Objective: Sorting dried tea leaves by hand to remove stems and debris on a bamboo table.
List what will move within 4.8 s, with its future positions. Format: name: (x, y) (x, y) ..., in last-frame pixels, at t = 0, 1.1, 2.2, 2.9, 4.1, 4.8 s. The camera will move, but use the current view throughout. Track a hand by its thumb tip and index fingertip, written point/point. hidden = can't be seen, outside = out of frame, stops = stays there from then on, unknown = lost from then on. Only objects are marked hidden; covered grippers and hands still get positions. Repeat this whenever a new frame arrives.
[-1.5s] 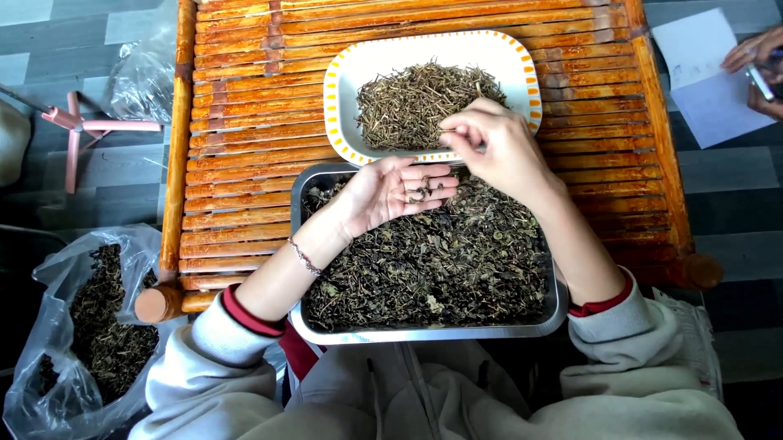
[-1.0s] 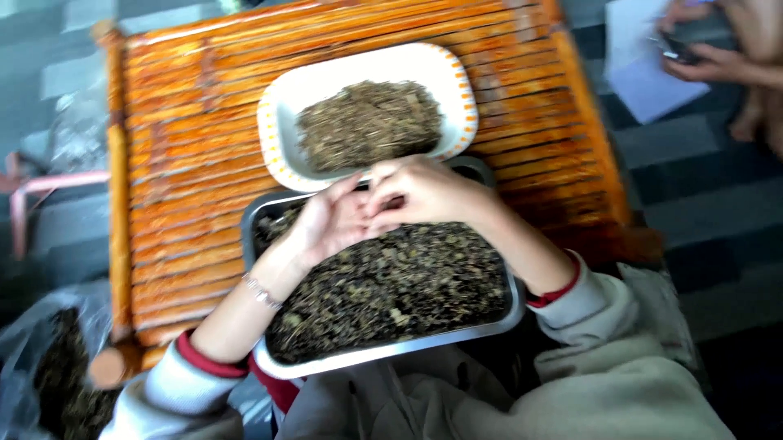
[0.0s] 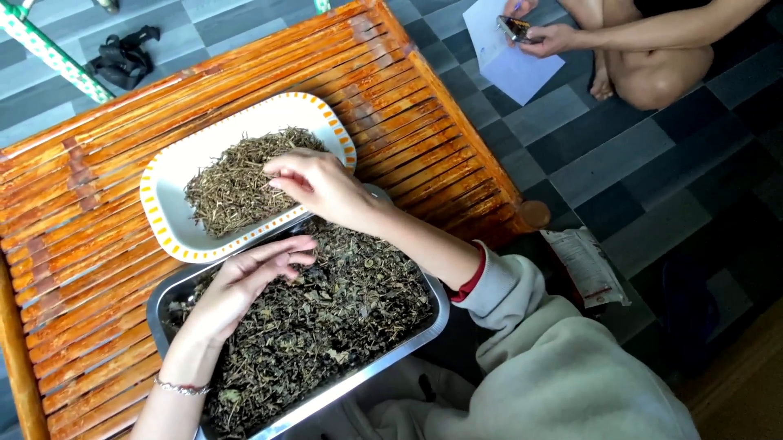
pale green dried tea leaf: hidden hidden hidden (262, 279) (276, 254) hidden
left hand: (284, 260)/(311, 241) (274, 246)/(291, 234) (273, 245)/(290, 229) (264, 236)/(295, 236) (274, 260)/(290, 231) (273, 251)/(288, 222)
right hand: (274, 185)/(267, 183) (326, 259)/(323, 254) (295, 280)/(292, 283) (265, 269)/(253, 268) (270, 248)/(255, 247) (276, 299)/(270, 298)

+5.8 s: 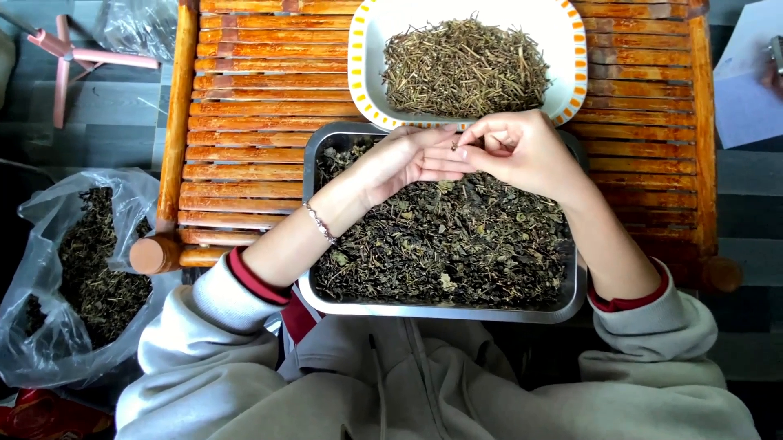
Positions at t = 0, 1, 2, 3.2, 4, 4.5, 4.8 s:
left hand: (455, 131)/(473, 146) (464, 131)/(472, 142) (462, 154)/(468, 160) (452, 150)/(459, 143) stops
right hand: (464, 158)/(458, 147) (467, 142)/(465, 133) (466, 142)/(467, 135) (478, 176)/(474, 179) (476, 156)/(462, 154) (496, 170)/(482, 168) (484, 185)/(475, 182)

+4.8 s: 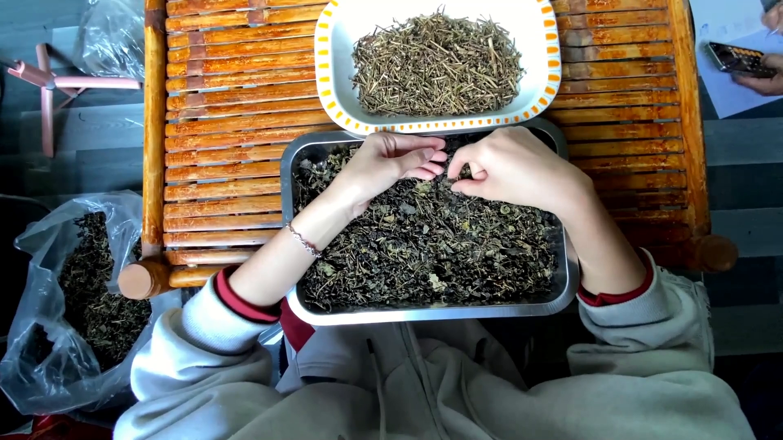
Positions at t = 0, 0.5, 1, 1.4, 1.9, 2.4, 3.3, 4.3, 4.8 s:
left hand: (433, 154)/(443, 145) (434, 157)/(444, 147) (445, 161)/(454, 159) (436, 161)/(448, 156) (444, 152)/(451, 144) (406, 99)/(386, 58) (448, 176)/(448, 167) (442, 176)/(442, 173) (439, 179)/(439, 176)
right hand: (464, 183)/(455, 181) (461, 182)/(457, 181) (457, 160)/(453, 155) (459, 156)/(452, 152) (472, 173)/(464, 168) (460, 178)/(454, 164) (467, 148)/(459, 149) (478, 174)/(472, 169) (483, 168)/(482, 166)

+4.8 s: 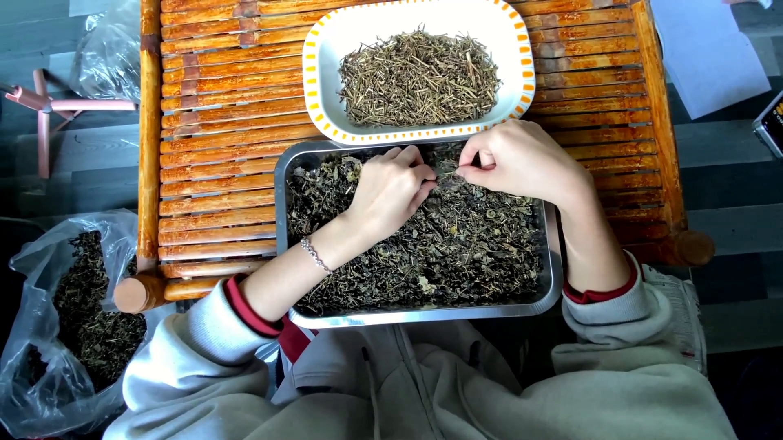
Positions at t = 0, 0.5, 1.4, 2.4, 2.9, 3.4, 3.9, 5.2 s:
left hand: (427, 185)/(427, 182) (429, 183)/(429, 182) (425, 185)/(426, 184) (439, 188)/(436, 188) (442, 177)/(444, 180) (441, 163)/(440, 162) (440, 148)/(436, 150) (426, 201)/(432, 188)
right hand: (467, 172)/(467, 170) (473, 181)/(470, 180) (459, 181)/(458, 183) (459, 185)/(460, 186) (455, 187)/(455, 178) (450, 165)/(454, 166) (448, 154)/(443, 159) (451, 210)/(453, 190)

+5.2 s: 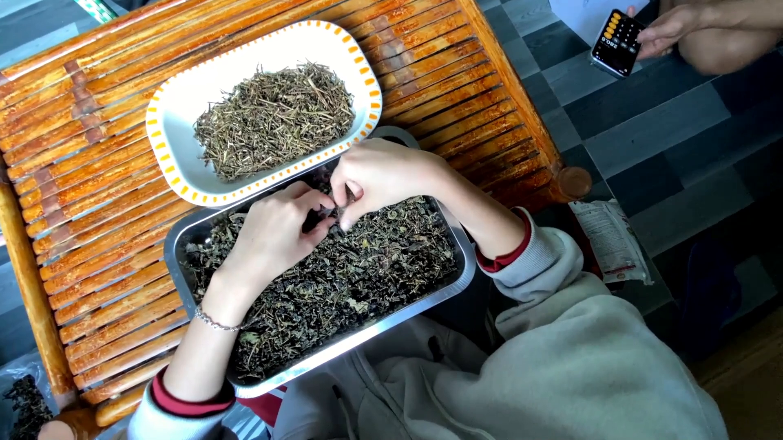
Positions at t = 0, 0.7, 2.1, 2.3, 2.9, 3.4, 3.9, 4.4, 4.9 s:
left hand: (326, 227)/(327, 213) (326, 226)/(326, 219) (331, 220)/(332, 201) (327, 218)/(331, 202) (330, 217)/(328, 209) (324, 209)/(327, 197) (318, 194)/(324, 197) (316, 190)/(316, 194) (323, 195)/(325, 194)
right hand: (346, 229)/(344, 208) (348, 234)/(357, 217) (333, 229)/(348, 210) (329, 227)/(346, 211) (334, 217)/(339, 209) (332, 206)/(336, 204) (320, 184)/(321, 188) (325, 186)/(321, 189) (318, 184)/(311, 179)

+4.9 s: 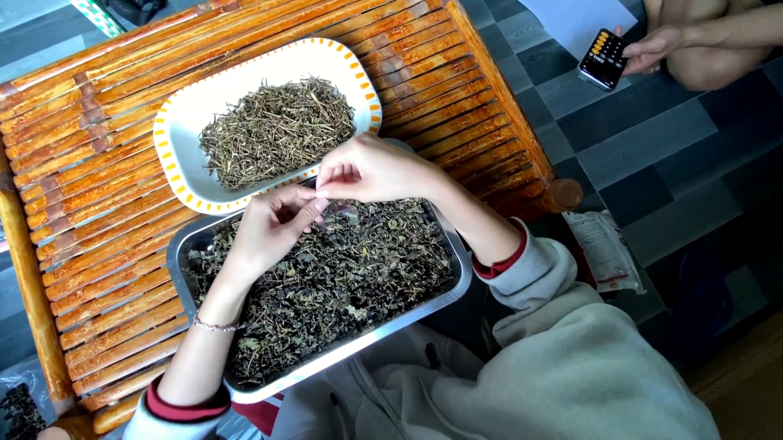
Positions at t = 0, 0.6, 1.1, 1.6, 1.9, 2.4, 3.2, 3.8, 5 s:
dark dried tea leaf sprig: hidden hidden hidden hidden hidden hidden (313, 196) (309, 196) (293, 215)
left hand: (326, 204)/(327, 203) (329, 212)/(337, 212) (323, 207)/(325, 213) (315, 196)/(323, 190) (310, 194)/(323, 195) (312, 205)/(322, 214) (306, 196)/(328, 202) (306, 192)/(320, 193) (301, 195)/(327, 183)
right hand: (322, 193)/(316, 188) (484, 65)/(511, 102) (310, 204)/(306, 197) (308, 192)/(309, 190) (304, 195)/(307, 195) (309, 204)/(311, 202) (307, 188)/(314, 193) (315, 192)/(309, 192) (313, 140)/(304, 132)

